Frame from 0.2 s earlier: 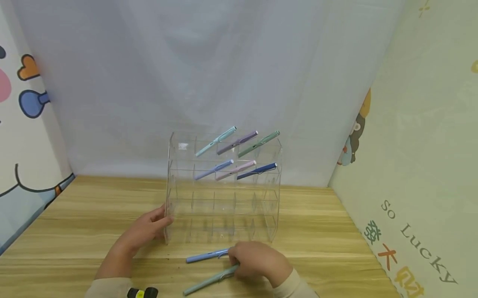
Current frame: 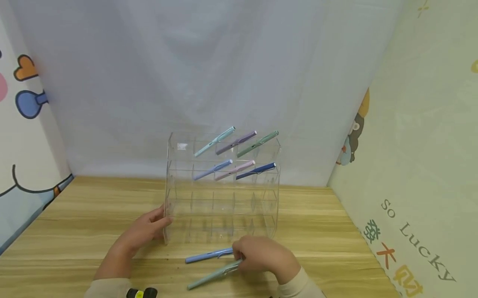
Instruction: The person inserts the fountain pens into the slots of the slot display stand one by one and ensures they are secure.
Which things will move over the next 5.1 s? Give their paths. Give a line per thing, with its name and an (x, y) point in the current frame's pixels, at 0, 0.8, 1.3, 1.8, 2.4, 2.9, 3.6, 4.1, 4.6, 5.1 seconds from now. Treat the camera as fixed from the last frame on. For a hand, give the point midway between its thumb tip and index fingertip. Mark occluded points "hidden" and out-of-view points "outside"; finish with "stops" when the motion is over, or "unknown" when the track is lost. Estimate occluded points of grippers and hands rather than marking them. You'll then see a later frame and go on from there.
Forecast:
sage green fountain pen: (216, 275) (231, 258) (226, 253) (232, 225) (234, 190) (227, 190) (212, 198) stops
right hand: (238, 258) (239, 242) (227, 238) (237, 208) (247, 174) (238, 176) (225, 185) (224, 185) (237, 178) (247, 183)

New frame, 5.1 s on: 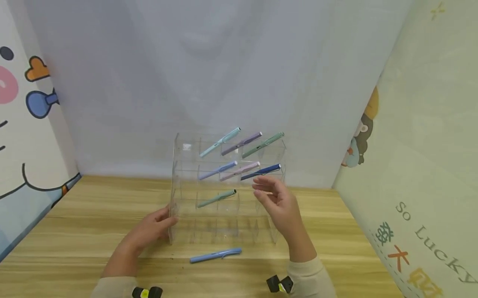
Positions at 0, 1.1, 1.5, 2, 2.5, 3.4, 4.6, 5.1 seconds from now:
sky blue fountain pen: (216, 256) (216, 256) (216, 255) (216, 254) (214, 254) (248, 214) (246, 194) (238, 198)
right hand: (252, 184) (228, 242) (235, 248) (237, 249) (232, 245) (251, 198) (255, 180) (249, 184)

